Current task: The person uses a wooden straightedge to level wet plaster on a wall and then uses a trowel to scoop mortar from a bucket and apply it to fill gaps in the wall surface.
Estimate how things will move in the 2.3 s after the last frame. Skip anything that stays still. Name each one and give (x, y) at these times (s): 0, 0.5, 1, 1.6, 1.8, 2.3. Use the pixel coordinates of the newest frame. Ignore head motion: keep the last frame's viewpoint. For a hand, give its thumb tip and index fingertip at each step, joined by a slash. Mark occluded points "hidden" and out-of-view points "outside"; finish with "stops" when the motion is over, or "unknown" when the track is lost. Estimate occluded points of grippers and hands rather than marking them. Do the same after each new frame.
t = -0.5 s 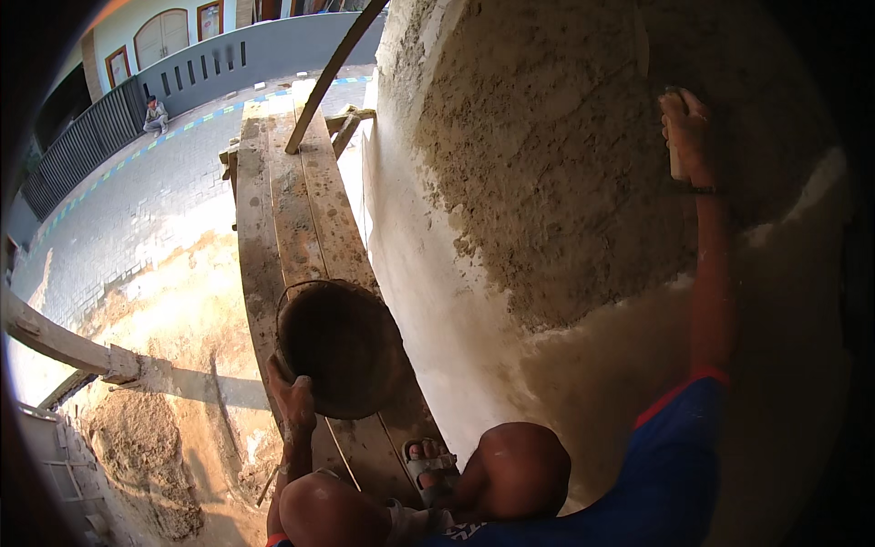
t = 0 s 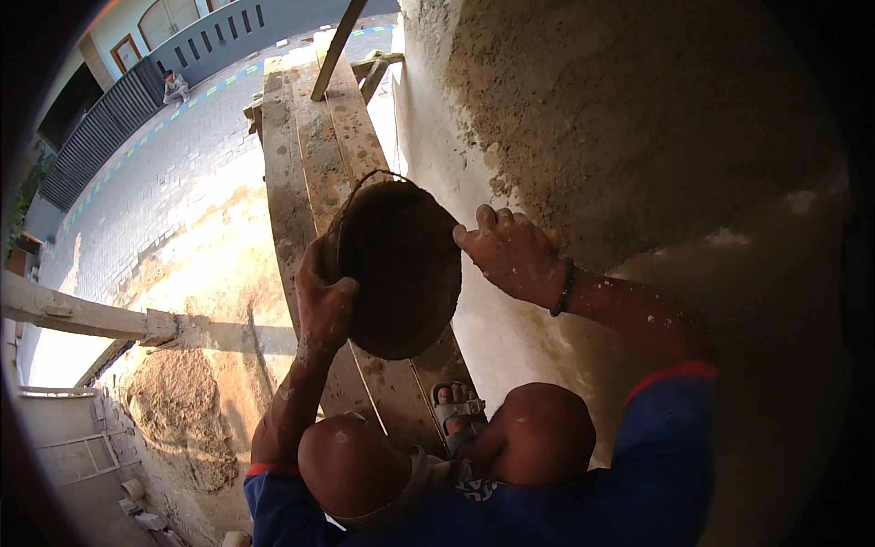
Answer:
black mortar bucket with wire handle: (392, 268) (413, 251) (379, 229) (385, 235) (379, 231) (422, 239)
trowel with wooden handle: (448, 238) (424, 276) (420, 237) (691, 116) (697, 129) (441, 204)
left hand: (349, 286)/(340, 237) (354, 258)/(344, 196) (303, 233)/(299, 186) (317, 231)/(313, 189) (320, 224)/(315, 179) (361, 227)/(355, 171)
right hand: (487, 246)/(485, 235) (443, 289)/(430, 279) (473, 268)/(465, 239) (684, 129)/(681, 115) (695, 142)/(693, 123) (487, 232)/(466, 201)

